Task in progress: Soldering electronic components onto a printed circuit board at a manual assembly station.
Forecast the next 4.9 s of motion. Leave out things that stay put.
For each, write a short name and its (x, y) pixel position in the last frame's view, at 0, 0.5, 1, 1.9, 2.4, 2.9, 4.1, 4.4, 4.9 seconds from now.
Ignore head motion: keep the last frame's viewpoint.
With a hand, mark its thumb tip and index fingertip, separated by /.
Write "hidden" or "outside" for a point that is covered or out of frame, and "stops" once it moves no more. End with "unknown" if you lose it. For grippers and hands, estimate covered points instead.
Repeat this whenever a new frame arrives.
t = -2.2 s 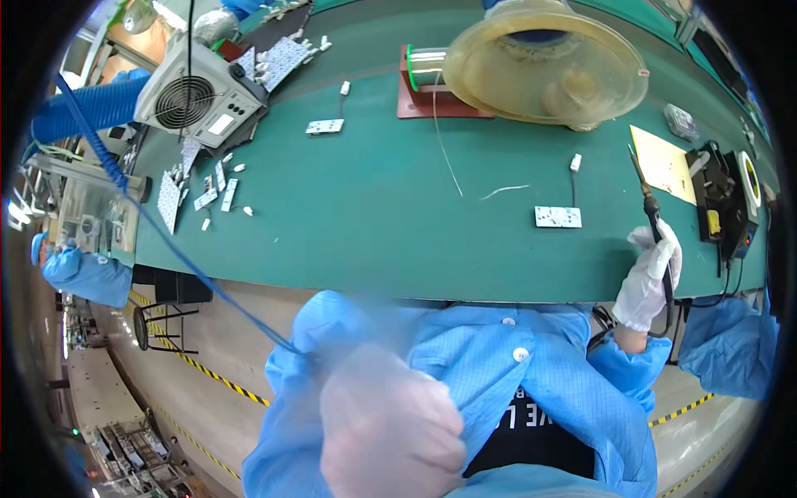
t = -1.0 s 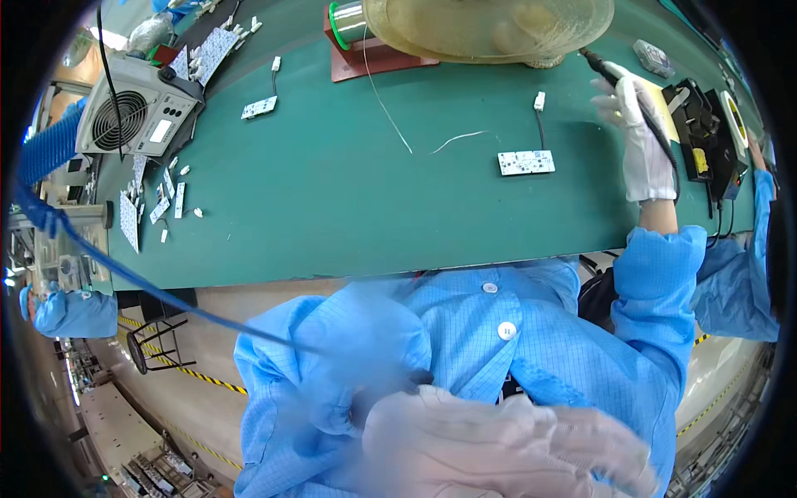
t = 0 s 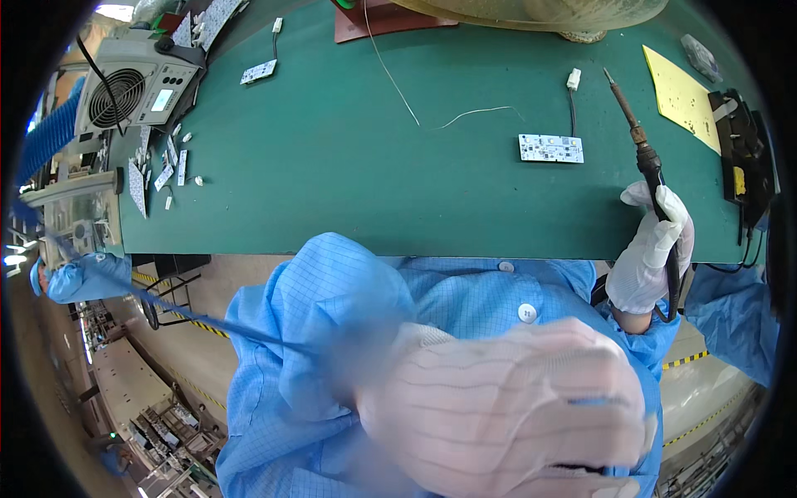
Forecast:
soldering iron: (649, 163) (654, 170) (654, 170) (646, 159) (650, 198) (636, 233) (622, 224) (619, 225) (641, 233)
small white circuit board with connector lead: (550, 148) (552, 150) (569, 181) (567, 192) (544, 165) stops
short piece of solder wire: (473, 112) (473, 112) (473, 112) (473, 112) (473, 112) (501, 142) (507, 165) (507, 166) (490, 137)
left hand: (560, 465)/(611, 457) (522, 169)/(524, 124) (534, 206)/(540, 150) (518, 213)/(542, 184) (515, 198)/(528, 165) (481, 147)/(472, 130) (493, 179)/(481, 165) (490, 179)/(480, 166) (474, 147)/(464, 137)
right hand: (671, 224)/(654, 187) (672, 246)/(655, 202) (581, 225)/(630, 211) (592, 214)/(641, 203) (672, 283)/(667, 212) (703, 279)/(663, 227) (690, 264)/(649, 210) (676, 268)/(652, 222) (705, 296)/(669, 232)

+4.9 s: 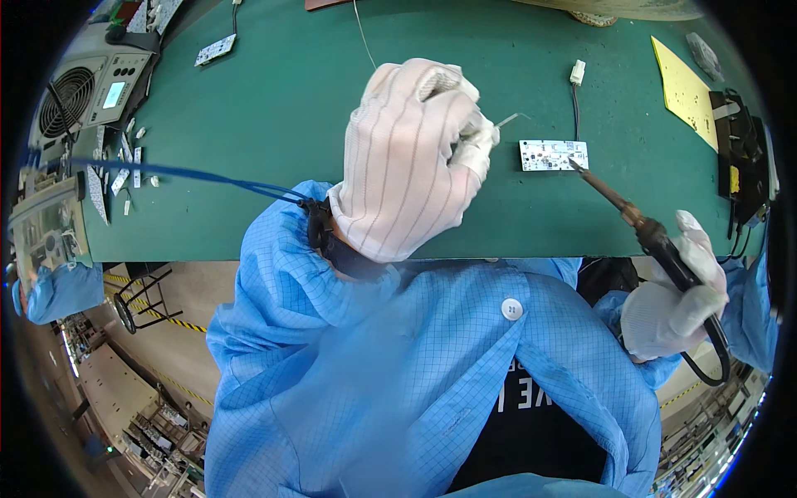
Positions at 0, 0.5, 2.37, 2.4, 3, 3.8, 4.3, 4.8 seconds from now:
soldering iron: (653, 237) (670, 192) (699, 217) (692, 226) (648, 196) (637, 175) (686, 89) (679, 205)
small white circuit board with connector lead: hidden hidden (503, 163) (515, 169) (548, 227) (552, 218) (540, 170) (540, 170)
short piece of solder wire: (501, 123) hidden (475, 113) (475, 113) (475, 113) (475, 113) (475, 113) (449, 137)
left hand: (476, 132)/(467, 121) (511, 187)/(528, 125) (489, 138)/(489, 120) (506, 151)/(503, 132) (520, 274)/(528, 186) (511, 229)/(526, 188) (517, 201)/(526, 152) (448, 137)/(455, 123)
right hand: (712, 307)/(680, 237) (718, 251)/(687, 196) (646, 295)/(672, 235) (621, 294)/(657, 241) (557, 256)/(617, 264) (576, 239)/(621, 233) (696, 86)/(672, 53) (707, 222)/(684, 201)

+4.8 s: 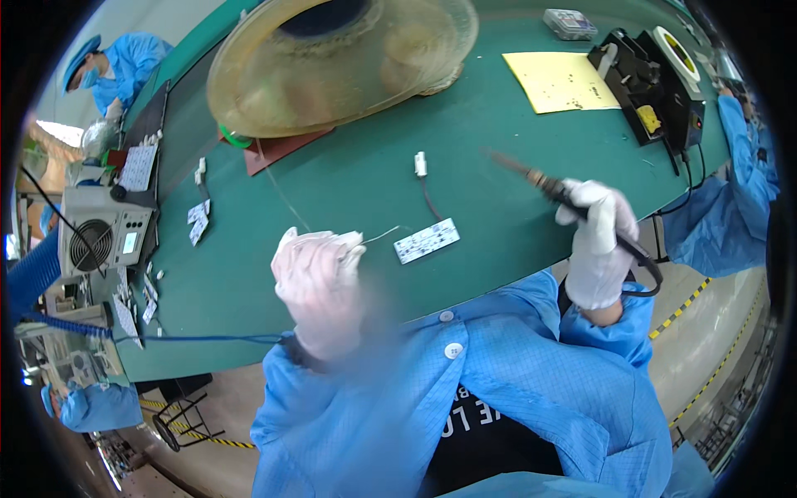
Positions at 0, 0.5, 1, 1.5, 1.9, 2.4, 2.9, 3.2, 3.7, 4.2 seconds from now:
soldering iron: (567, 195) (555, 174) (473, 215) (616, 161) (645, 99) (589, 184) (583, 180) (579, 181) (603, 165) (640, 110)
short piece of solder wire: (374, 238) (423, 201) (447, 255) (433, 220) (429, 207) (445, 190) (450, 190) (450, 191) (437, 198) (424, 203)
left hand: (355, 245)/(352, 236) (399, 207)/(398, 209) (446, 257)/(442, 245) (410, 250)/(407, 233) (406, 235)/(408, 219) (406, 211)/(398, 205) (412, 214)/(403, 207) (414, 214)/(401, 206) (407, 214)/(398, 209) (400, 223)/(399, 209)
right hand: (602, 190)/(573, 188) (594, 215)/(556, 189) (487, 263)/(468, 245) (612, 199)/(615, 181) (675, 124)/(651, 104) (644, 164)/(597, 167) (638, 160)/(593, 164) (635, 160)/(590, 164) (653, 153)/(620, 152) (656, 111)/(651, 106)

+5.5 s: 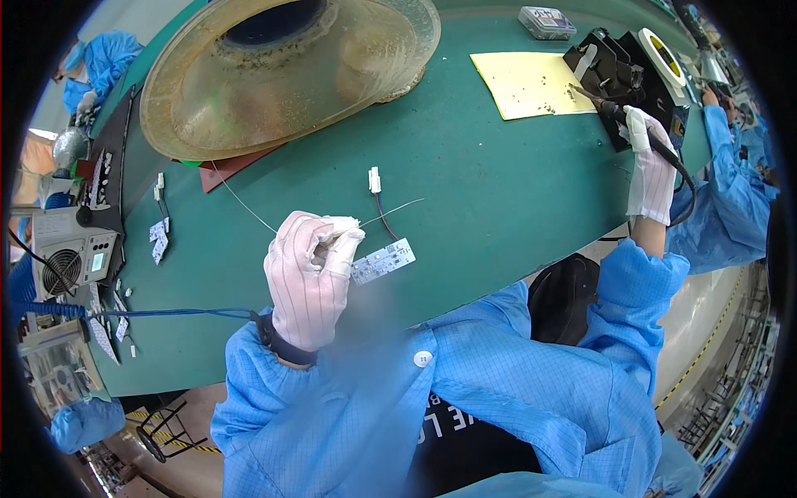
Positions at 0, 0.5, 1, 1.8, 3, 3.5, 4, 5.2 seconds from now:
soldering iron: (615, 113) (618, 110) (577, 217) (486, 290) (467, 295) stops
short piece of solder wire: (381, 215) (382, 215) (362, 246) (361, 288) (375, 280) stops
left hand: (353, 244)/(349, 230) (354, 244)/(350, 234) (338, 263)/(334, 256) (352, 292)/(330, 292) (369, 288)/(347, 289) (372, 292)/(349, 290) stops
right hand: (632, 114)/(625, 108) (639, 114)/(630, 109) (627, 222)/(596, 207) (534, 312)/(518, 277) (504, 322)/(500, 282) (505, 324)/(501, 279) (512, 320)/(503, 280) (510, 318)/(502, 278)

